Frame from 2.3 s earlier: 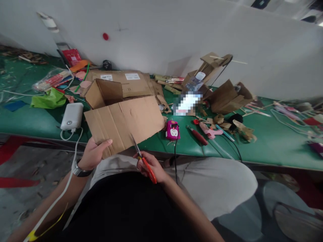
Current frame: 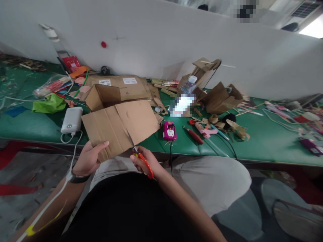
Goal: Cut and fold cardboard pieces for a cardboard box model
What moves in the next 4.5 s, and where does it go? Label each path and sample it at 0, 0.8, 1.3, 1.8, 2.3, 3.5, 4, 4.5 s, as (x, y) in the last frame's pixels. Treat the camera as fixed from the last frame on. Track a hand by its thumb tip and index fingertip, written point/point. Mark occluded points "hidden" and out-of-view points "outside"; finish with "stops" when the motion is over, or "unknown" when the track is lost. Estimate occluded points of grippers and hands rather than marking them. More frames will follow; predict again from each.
red-handled scissors: (140, 156) (138, 163) (140, 158) (141, 157) (138, 157) (139, 158) (141, 163) (140, 165)
left hand: (111, 140)/(108, 132) (109, 141)/(106, 133) (110, 142)/(106, 133) (109, 144)/(106, 134) (109, 144)/(105, 135) (109, 141)/(106, 133) (97, 149)/(114, 139) (124, 144)/(123, 143)
right hand: (128, 158)/(134, 156) (138, 161)/(132, 156) (139, 162)/(139, 158) (138, 161)/(140, 157) (135, 160)/(137, 158) (134, 158)/(136, 156) (134, 162)/(139, 155) (134, 163)/(136, 155)

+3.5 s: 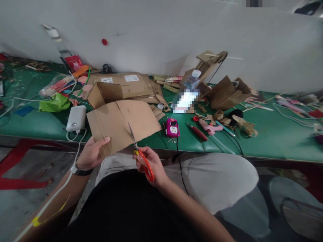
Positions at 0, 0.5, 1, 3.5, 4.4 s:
red-handled scissors: (142, 155) (144, 160) (143, 162) (148, 163) (146, 166)
left hand: (112, 138)/(109, 131) (101, 146)/(117, 137) (126, 141)/(126, 141) unknown
right hand: (136, 155)/(139, 153) (137, 159)/(142, 152) (137, 160)/(139, 153) (142, 163)/(141, 164) (141, 168)/(136, 161)

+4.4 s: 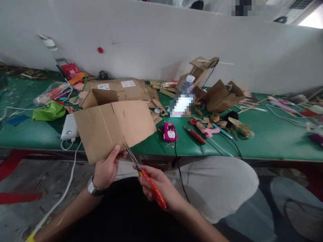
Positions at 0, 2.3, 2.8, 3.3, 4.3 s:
red-handled scissors: (144, 175) (143, 165) stops
right hand: (138, 177)/(133, 169) (136, 162)/(147, 161) (133, 164)/(145, 163) (135, 160)/(144, 160) (134, 163)/(146, 157)

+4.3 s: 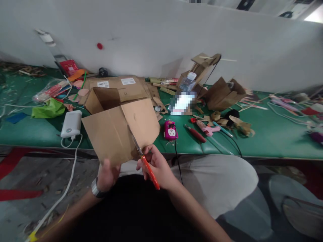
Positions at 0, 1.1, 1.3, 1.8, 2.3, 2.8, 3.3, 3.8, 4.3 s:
red-handled scissors: (144, 161) (146, 160) (142, 156) (140, 150) (139, 150) (138, 148) (139, 148) (141, 151) (148, 156)
creased cardboard sheet: hidden (112, 146) (111, 145) (108, 144) (108, 144) (106, 144) (108, 143) (103, 145) (104, 154)
plain light-brown cardboard piece: hidden (141, 125) (139, 125) (136, 122) (136, 122) (135, 121) (137, 122) (131, 121) (128, 122)
right hand: (134, 160)/(146, 154) (141, 159)/(145, 157) (135, 154)/(141, 154) (131, 150)/(139, 149) (131, 150)/(138, 149) (129, 149)/(137, 148) (132, 149)/(138, 147) (131, 151)/(137, 147) (140, 159)/(143, 149)

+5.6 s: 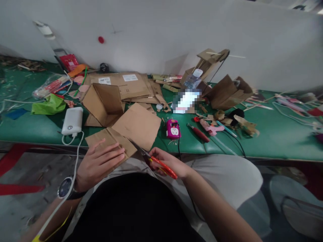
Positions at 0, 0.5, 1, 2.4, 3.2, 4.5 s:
red-handled scissors: (155, 161) (148, 161) (147, 160) (153, 149) (158, 158) (178, 162)
creased cardboard sheet: (111, 145) (111, 148) (114, 153) (112, 152) (112, 145) (131, 113)
plain light-brown cardboard piece: (138, 126) (138, 126) (138, 126) (141, 118) (139, 127) (150, 89)
left hand: (112, 162)/(127, 157) (118, 166)/(131, 158) (101, 157)/(102, 155) (115, 160)/(114, 154) (108, 147)/(113, 145) (127, 113)/(127, 112)
right hand: (150, 163)/(151, 157) (141, 160)/(144, 155) (143, 160)/(142, 155) (145, 152)/(147, 145) (152, 161)/(144, 158) (185, 169)/(166, 163)

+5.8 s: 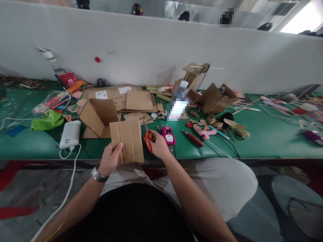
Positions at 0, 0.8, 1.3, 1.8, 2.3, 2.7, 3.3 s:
red-handled scissors: (148, 136) (162, 138) (163, 138) (162, 140) (166, 138) (161, 142) (156, 144)
creased cardboard sheet: (127, 141) (145, 133) (150, 127) (150, 129) (147, 134) (141, 143) (140, 150)
folded open cardboard box model: (99, 118) (99, 118) (113, 121) (116, 124) (118, 127) (114, 123) (119, 123)
left hand: (122, 142)/(123, 141) (106, 134)/(87, 129) (111, 133)/(110, 127) unknown
right hand: (143, 137)/(146, 131) (151, 136)/(157, 129) (153, 134)/(162, 127) (151, 136)/(161, 129) (155, 135)/(160, 130) (150, 140)/(151, 134) (144, 144)/(151, 142)

